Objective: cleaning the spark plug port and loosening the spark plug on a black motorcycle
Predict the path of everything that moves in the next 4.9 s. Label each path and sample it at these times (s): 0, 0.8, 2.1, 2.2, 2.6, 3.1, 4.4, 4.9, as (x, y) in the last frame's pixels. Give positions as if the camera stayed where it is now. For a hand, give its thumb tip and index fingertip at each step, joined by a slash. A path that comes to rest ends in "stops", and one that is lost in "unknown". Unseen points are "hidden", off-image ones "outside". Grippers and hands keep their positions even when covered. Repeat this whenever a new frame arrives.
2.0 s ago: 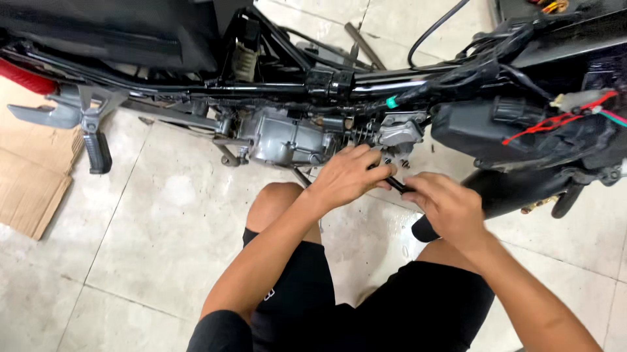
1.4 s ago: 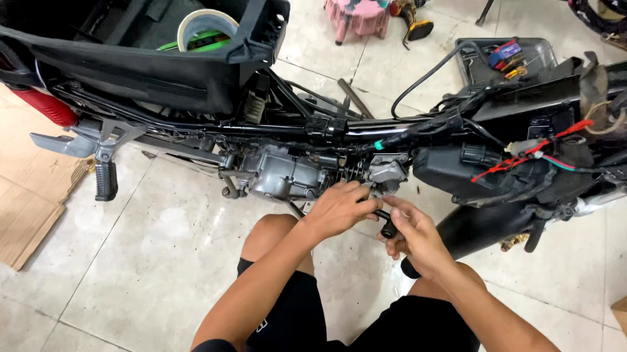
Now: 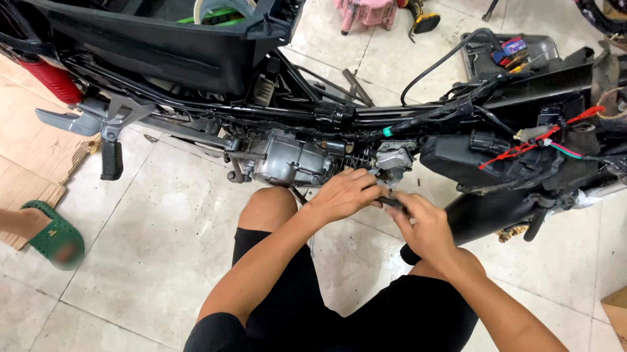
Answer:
black L-shaped spark plug cap: (394, 203) (382, 212) (383, 221) stops
black ignition cable with rubber sleeve: (376, 197) (362, 181) stops
left hand: (383, 206)/(378, 193) (363, 183)/(376, 189) stops
right hand: (389, 209)/(390, 196) (382, 214)/(385, 214) (379, 225)/(390, 221) (382, 223)/(392, 216) (389, 216)/(382, 239) (377, 228)/(388, 218) (380, 226)/(382, 221) (389, 221)/(388, 216)

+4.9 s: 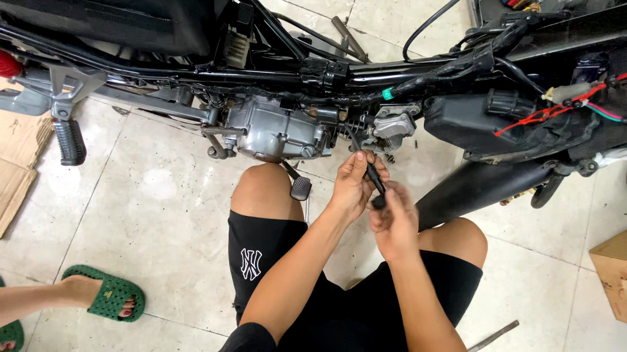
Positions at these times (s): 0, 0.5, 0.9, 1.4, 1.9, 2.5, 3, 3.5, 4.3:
right hand: (389, 191)/(387, 186) (386, 197)/(394, 191) (374, 199)/(395, 188) (392, 197)/(385, 195) (394, 191)/(388, 192) (389, 195)/(389, 187) (383, 197)/(402, 189) (393, 198)/(378, 220) (380, 197)/(399, 186)

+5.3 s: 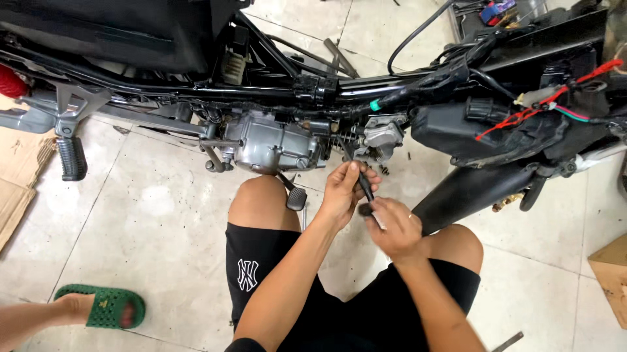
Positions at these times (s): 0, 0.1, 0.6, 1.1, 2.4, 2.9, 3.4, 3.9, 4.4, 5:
right hand: (365, 210)/(371, 202) (373, 203)/(383, 196) (362, 206)/(376, 197) (359, 212)/(381, 200) (372, 210)/(381, 198) (376, 210)/(372, 199) (359, 215)/(363, 205) (357, 216)/(364, 204) (349, 216)/(358, 205) (360, 209)/(373, 198)

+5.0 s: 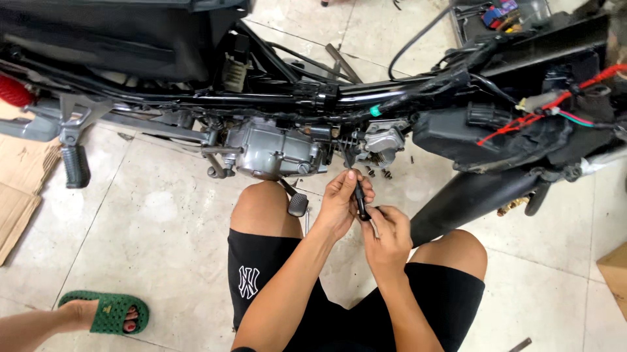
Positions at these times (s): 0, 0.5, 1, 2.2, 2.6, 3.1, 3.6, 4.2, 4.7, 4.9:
black L-shaped spark plug cap: (362, 209) (369, 212) (369, 210) (369, 206) (363, 202) (359, 179) (356, 182) (369, 171) stops
left hand: (352, 171)/(360, 179) (357, 177)/(363, 184) (353, 178)/(361, 185) (356, 179)/(362, 184) (358, 180)/(364, 183) (342, 172)/(340, 171) (346, 172)/(345, 163) (358, 171)/(355, 168) (366, 177)/(359, 174) (364, 177)/(358, 172)
right hand: (362, 215)/(375, 204) (380, 208)/(368, 211) (381, 210)/(378, 201) (371, 210)/(376, 205) (376, 203)/(365, 207) (362, 182)/(365, 180) (360, 183)/(360, 181) (374, 174)/(371, 169) (374, 171)/(367, 171) (372, 174)/(366, 173)

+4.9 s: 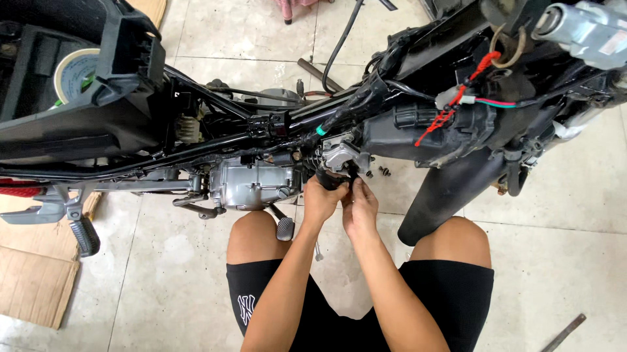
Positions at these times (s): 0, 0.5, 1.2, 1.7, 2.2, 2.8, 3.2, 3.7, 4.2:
black L-shaped spark plug cap: (352, 172) (349, 173) (350, 177) (343, 179) (343, 174) (344, 180) (353, 212) (362, 230) (373, 227)
left hand: (348, 185)/(341, 181) (347, 183)/(340, 178) (346, 184)/(343, 180) (332, 176)/(331, 177) (329, 176)/(326, 185) (335, 186)/(328, 184) (337, 189)/(337, 190) (335, 189)/(335, 194) (337, 187)/(326, 176)
right hand: (358, 178)/(353, 178) (359, 176)/(354, 182) (356, 176)/(350, 185) (351, 175)/(345, 176) (350, 173)/(346, 176) (348, 181)/(345, 183) (351, 210)/(356, 206) (345, 222)/(348, 238) (363, 227)/(367, 222)

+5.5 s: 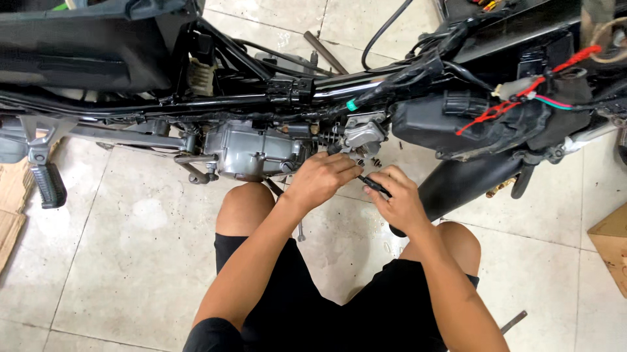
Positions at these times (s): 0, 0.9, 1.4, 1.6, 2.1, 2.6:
black L-shaped spark plug cap: (377, 188) (376, 180) (374, 184) (378, 178) (373, 172) (377, 180)
right hand: (367, 184)/(367, 179) (362, 177)/(363, 179) (365, 175)/(362, 185) (365, 174)/(364, 182) (362, 174)/(360, 164) (368, 178)/(360, 177)

